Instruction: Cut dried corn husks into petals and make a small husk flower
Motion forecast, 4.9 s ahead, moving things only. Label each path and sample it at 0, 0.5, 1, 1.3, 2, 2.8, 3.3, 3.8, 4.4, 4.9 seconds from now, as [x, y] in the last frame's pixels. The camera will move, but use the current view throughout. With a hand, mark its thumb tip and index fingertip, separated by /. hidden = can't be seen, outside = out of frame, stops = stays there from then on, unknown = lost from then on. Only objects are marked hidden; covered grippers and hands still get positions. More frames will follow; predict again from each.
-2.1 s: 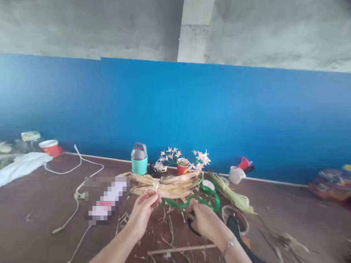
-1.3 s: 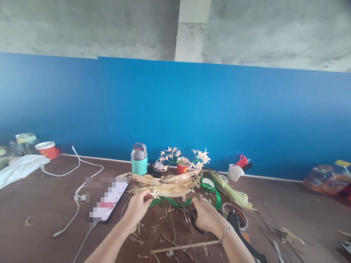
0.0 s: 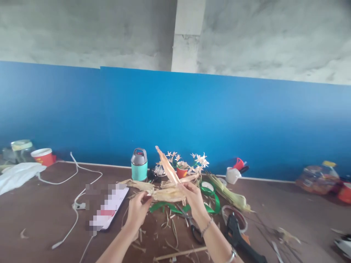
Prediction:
small husk flower: [150, 194] [155, 195] [150, 204] hidden hidden hidden hidden hidden hidden hidden
black-handled scissors: [194, 228] [194, 228] [194, 228] hidden hidden [195, 223] [197, 218] [201, 218] [185, 231] [181, 228]
dried corn husk: [169, 169] [179, 177] [169, 184] [161, 201] [171, 199] [155, 200] [154, 198] [152, 197] [155, 198] [155, 199]
left hand: [152, 197]/[151, 198] [153, 201]/[154, 201] [158, 201]/[159, 201] [162, 198]/[166, 199] [171, 206]/[170, 219] [159, 197]/[158, 200] [160, 197]/[157, 194] [157, 196]/[153, 197] [160, 196]/[158, 195] [162, 199]/[162, 197]
right hand: [179, 183]/[179, 189] [192, 199]/[192, 203] [192, 205]/[190, 210] [179, 218]/[177, 222] [186, 202]/[182, 207] [199, 225]/[194, 215] [204, 223]/[195, 214] [201, 219]/[196, 212] [176, 230]/[173, 228] [173, 229]/[170, 225]

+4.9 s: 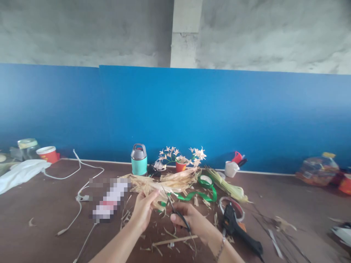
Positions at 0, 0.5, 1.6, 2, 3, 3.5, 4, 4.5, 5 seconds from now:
right hand: [170, 216]/[168, 215] [170, 217]/[168, 216] [169, 215]/[169, 217] [170, 215]/[171, 218] [169, 214]/[170, 217] [169, 215]/[171, 219] [170, 219]/[171, 221] [169, 220]/[171, 221] [169, 225]/[172, 226]

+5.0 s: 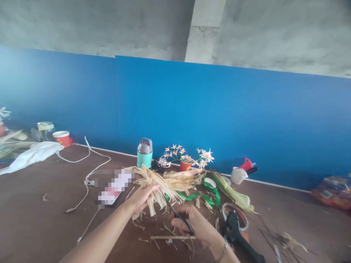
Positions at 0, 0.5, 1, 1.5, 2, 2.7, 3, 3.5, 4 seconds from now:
right hand: [170, 222]/[172, 223] [171, 226]/[172, 225] [174, 229]/[172, 226] [174, 230]/[173, 226] [173, 226]/[173, 224] [174, 225]/[174, 223] [175, 227]/[174, 226] stops

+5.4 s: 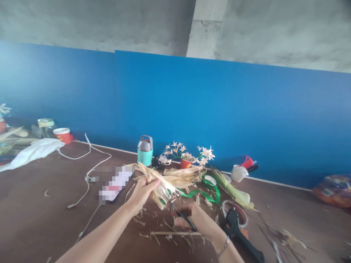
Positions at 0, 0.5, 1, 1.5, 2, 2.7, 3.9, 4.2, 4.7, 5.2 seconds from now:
right hand: [173, 222]/[174, 219] [173, 223]/[174, 219] [172, 225]/[173, 219] [172, 224]/[173, 216] [172, 219]/[173, 213] [171, 220]/[172, 212] [170, 214]/[171, 211] [170, 217]/[172, 211] [183, 220]/[184, 221] [183, 222]/[181, 220]

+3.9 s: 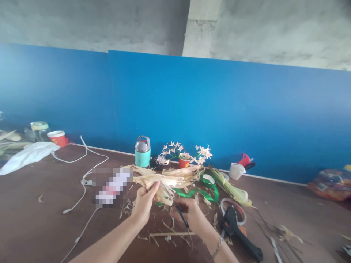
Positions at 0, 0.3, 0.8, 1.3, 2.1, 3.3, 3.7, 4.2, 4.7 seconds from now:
dried corn husk: [159, 183] [159, 183] [153, 180] [155, 181] [157, 184] [152, 178] [152, 179] [157, 183] [156, 182]
left hand: [159, 184]/[161, 183] [160, 183]/[161, 185] [154, 177]/[153, 183] [157, 179]/[157, 182] [160, 183]/[161, 184] [154, 177]/[153, 183] [154, 179]/[154, 180] [158, 183]/[160, 183] [157, 183]/[158, 185]
right hand: [168, 215]/[170, 211] [168, 218]/[170, 211] [181, 220]/[182, 221] [182, 222]/[180, 221] [179, 223]/[179, 223] [180, 220]/[180, 218] [177, 219]/[178, 218] [175, 217]/[176, 217] [176, 216]/[177, 218]

